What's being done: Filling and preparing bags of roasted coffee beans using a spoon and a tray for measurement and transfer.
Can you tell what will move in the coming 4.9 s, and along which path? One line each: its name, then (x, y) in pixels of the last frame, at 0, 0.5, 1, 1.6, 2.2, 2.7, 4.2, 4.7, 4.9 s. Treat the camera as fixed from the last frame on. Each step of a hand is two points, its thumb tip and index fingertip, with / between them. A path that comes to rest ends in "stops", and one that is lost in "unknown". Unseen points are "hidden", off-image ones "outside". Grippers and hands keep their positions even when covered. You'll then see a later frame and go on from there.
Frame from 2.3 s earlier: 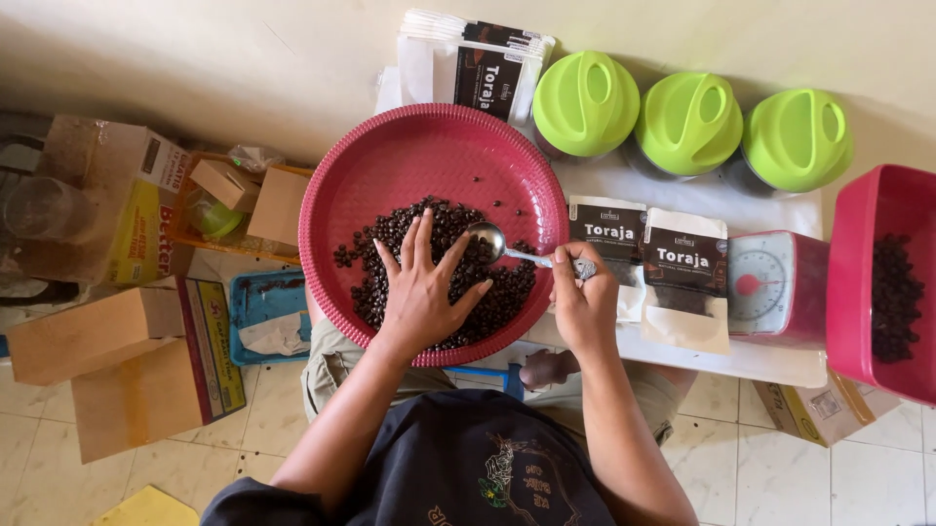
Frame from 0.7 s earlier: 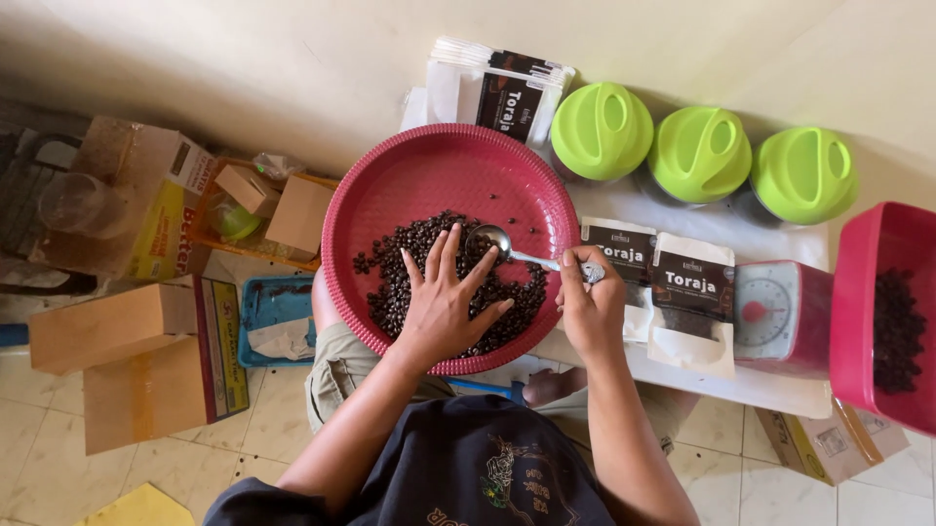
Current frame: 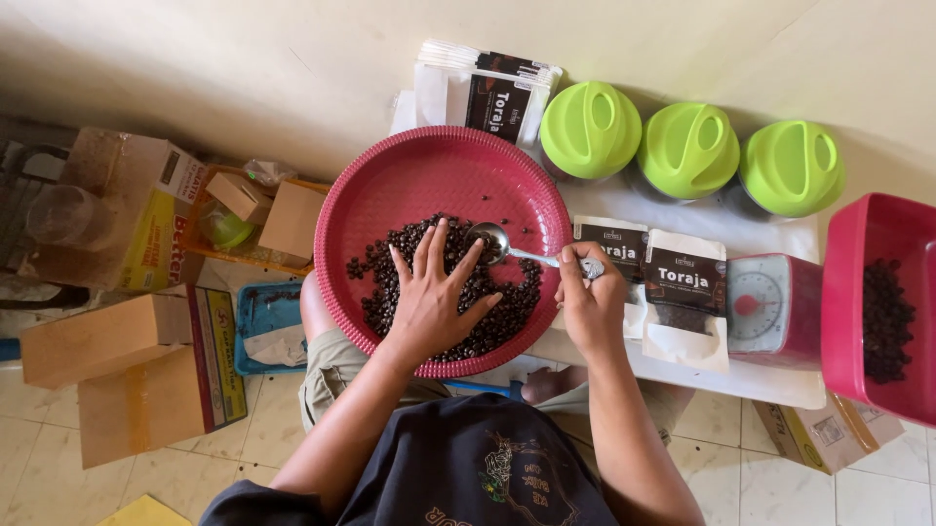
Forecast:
metal spoon: (532, 257) (538, 262) (536, 260) (540, 258) (570, 266) (863, 325) (516, 291) stops
left hand: (499, 299)/(481, 241) (507, 304)/(492, 244) (512, 306)/(503, 250) (494, 296)/(479, 234) (520, 293)/(504, 229) (549, 292)/(546, 248) (417, 298)/(402, 253) (439, 272)/(411, 225) (448, 252)/(423, 210)
right hand: (569, 251)/(558, 263) (574, 258)/(561, 269) (573, 256)/(561, 267) (577, 253)/(564, 264) (605, 263)/(590, 275) (923, 369)/(914, 362) (538, 314)/(534, 315) (519, 237)/(522, 237) (469, 187)/(475, 167)

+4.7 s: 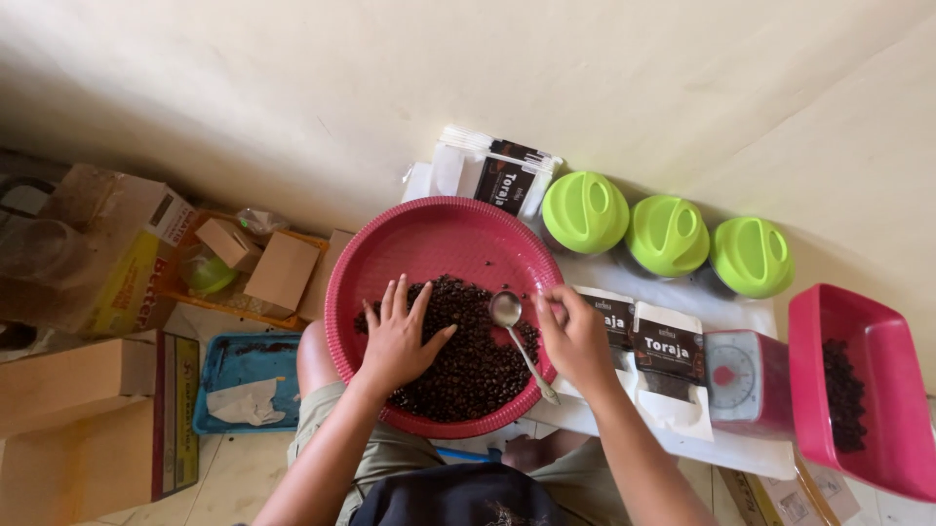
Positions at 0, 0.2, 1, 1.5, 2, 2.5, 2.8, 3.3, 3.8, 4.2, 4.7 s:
white and black Toraja coffee pouch: (493, 181) (493, 181) (486, 180) (488, 186) (489, 170) (550, 294) (515, 329) (569, 282) (578, 325) (567, 316) (568, 321)
left hand: (455, 331)/(429, 286) (463, 313)/(440, 272) (463, 275)/(427, 241) (462, 268)/(428, 241) (457, 273)/(422, 240) (480, 278)/(490, 257) (508, 292)/(499, 286) (500, 302)/(463, 271) (566, 355)/(589, 339) (572, 349)/(580, 315) (578, 357)/(572, 307)
right hand: (538, 304)/(538, 303) (491, 255)/(497, 238) (498, 202)/(505, 163) (504, 194)/(505, 176) (514, 164)/(518, 162) (601, 293)/(595, 295) (565, 335)/(566, 333) (609, 328)/(611, 329) (570, 360)/(576, 322) (550, 373)/(569, 313) (556, 388)/(573, 323)

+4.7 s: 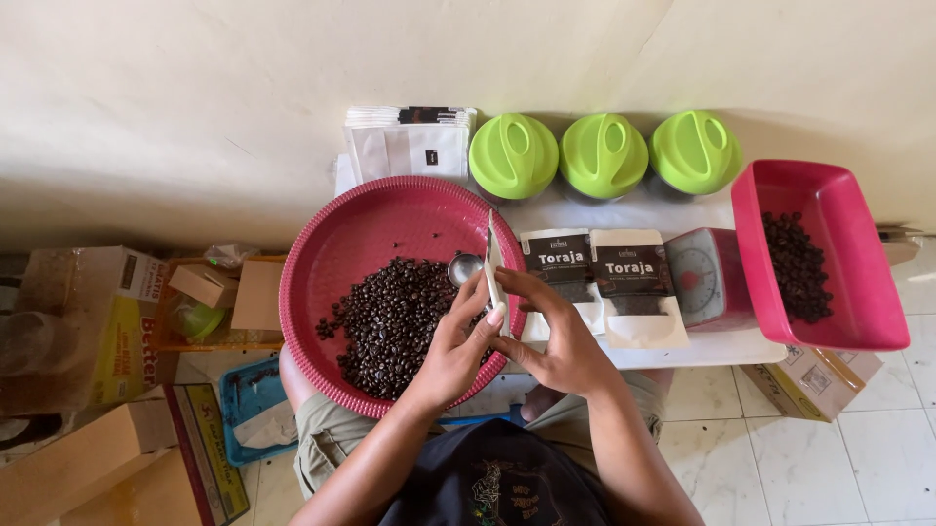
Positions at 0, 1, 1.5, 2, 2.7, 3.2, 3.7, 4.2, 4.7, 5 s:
white and black Toraja coffee pouch: (494, 273) (517, 266) (490, 256) (457, 254) (511, 264) (509, 236) (455, 274) (453, 278) (448, 270) (464, 277)
left hand: (500, 308)/(491, 259) (522, 299)/(517, 254) (507, 305)/(500, 319) (500, 305)/(501, 307) (505, 305)/(492, 318) (503, 302)/(496, 314) (436, 268)/(472, 255) (439, 277)/(432, 275) (438, 265)/(434, 267) (451, 272)/(463, 263)
right hand: (489, 343)/(493, 274) (520, 295)/(511, 300) (516, 296)/(504, 304) (510, 294)/(500, 303) (530, 293)/(531, 316) (518, 295)/(526, 279) (504, 322)/(480, 309) (532, 296)/(547, 293) (524, 309)/(525, 289) (497, 304)/(501, 288)

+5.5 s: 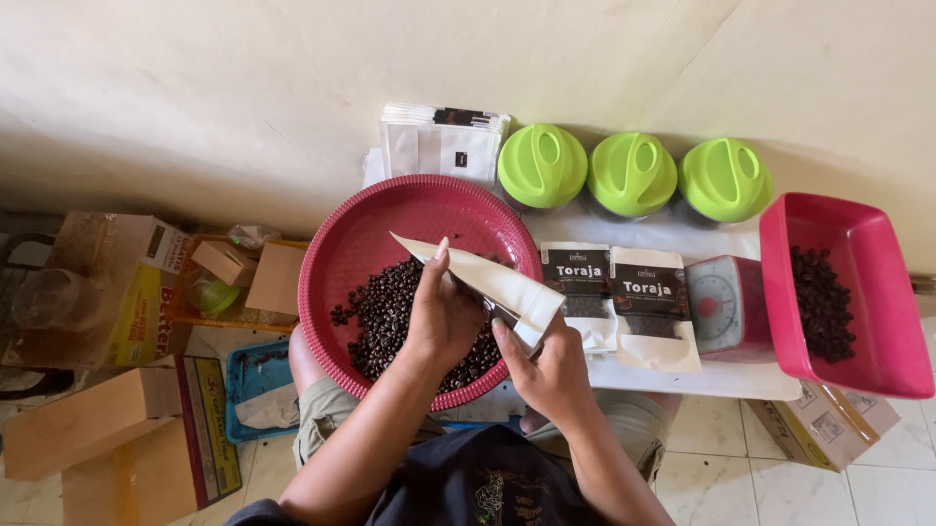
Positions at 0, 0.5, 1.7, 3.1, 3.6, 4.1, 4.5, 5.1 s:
pink rectangular weighing tray: (844, 294) (844, 294) (844, 294) (844, 294) (844, 294) (836, 295) (850, 294) (650, 268)
white and black Toraja coffee pouch: (487, 288) (477, 279) (429, 264) (489, 288) (558, 278) (608, 307) (615, 292) (560, 286)
left hand: (437, 251)/(486, 254) (461, 262)/(473, 250) (381, 230)/(429, 236) (513, 338)/(541, 285) (577, 326)/(569, 227) (612, 369)/(608, 242) (635, 365)/(608, 229) (585, 351)/(573, 257)
right hand: (492, 321)/(515, 304) (479, 322)/(503, 310) (527, 321)/(512, 308) (520, 337)/(533, 294) (723, 332)/(730, 319) (908, 395)/(916, 388) (874, 390)/(864, 403) (684, 369)/(690, 320)

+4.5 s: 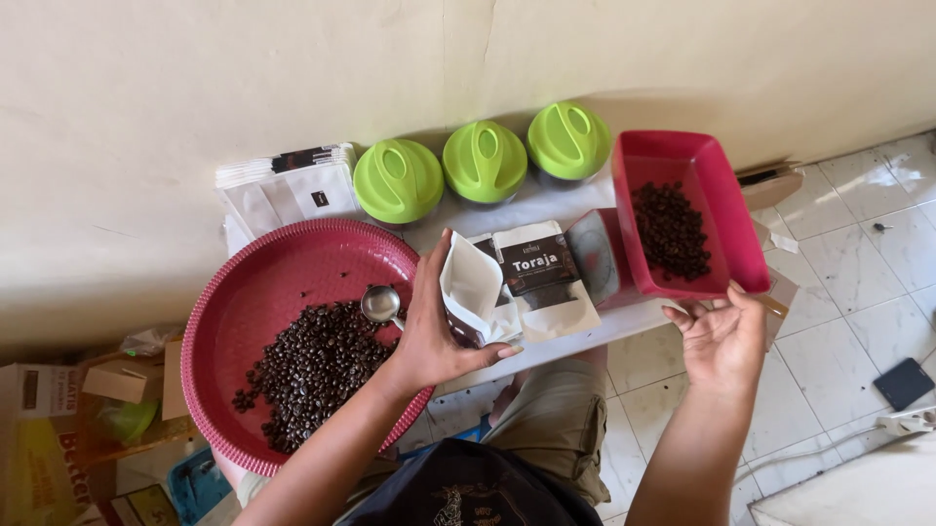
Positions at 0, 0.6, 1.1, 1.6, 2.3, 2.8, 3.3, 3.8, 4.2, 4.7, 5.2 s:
pink rectangular weighing tray: (687, 213) (513, 250) (435, 289) (459, 249) (461, 216) (409, 214) (391, 223) (375, 230) (355, 235) (332, 248) (319, 262)
white and black Toraja coffee pouch: (469, 292) (422, 303) (337, 338) (288, 345) (323, 343) (319, 348) stops
left hand: (510, 353)/(443, 235) (461, 358)/(430, 268) (386, 376)/(353, 309) (357, 378)/(237, 304) (389, 392)/(289, 299) (393, 382)/(299, 294) (396, 380)/(304, 296) (392, 379)/(298, 298) (388, 376)/(294, 298) stops
right hand: (727, 292)/(723, 306) (565, 336)/(557, 288) (494, 302)/(479, 261) (501, 282)/(517, 231) (489, 269)/(525, 211) (431, 298)/(469, 207) (419, 317)/(442, 231) (413, 328)/(426, 246) (399, 338)/(406, 259) (386, 345)/(383, 280) (380, 360)/(369, 304)

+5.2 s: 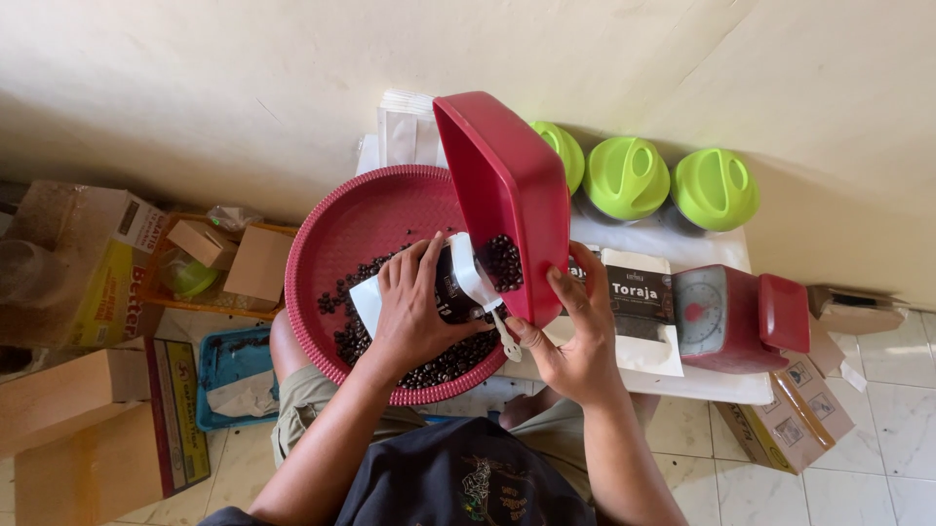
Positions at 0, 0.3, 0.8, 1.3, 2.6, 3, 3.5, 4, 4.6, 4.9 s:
pink rectangular weighing tray: (506, 207) (499, 213) (496, 218) (624, 207) (840, 310) (830, 310) (830, 312) (826, 304) stops
white and black Toraja coffee pouch: (434, 289) (435, 287) (437, 287) (454, 276) (501, 281) (505, 277) (503, 278) (502, 277) (489, 284) (465, 308)
left hand: (487, 333)/(440, 234) (488, 331)/(440, 233) (491, 331)/(442, 232) (493, 327)/(440, 228) (531, 324)/(482, 229) (533, 321)/(489, 226) (531, 322)/(484, 230) (533, 321)/(481, 225) (523, 325)/(468, 232) (513, 345)/(435, 248)
right hand: (514, 319)/(550, 264) (511, 329)/(548, 280) (510, 334)/(551, 293) (594, 318)/(669, 264) (909, 399)/(872, 364) (904, 390)/(878, 375) (908, 393)/(872, 381) (716, 347)/(785, 371) (700, 337)/(772, 355) (687, 348)/(727, 349)

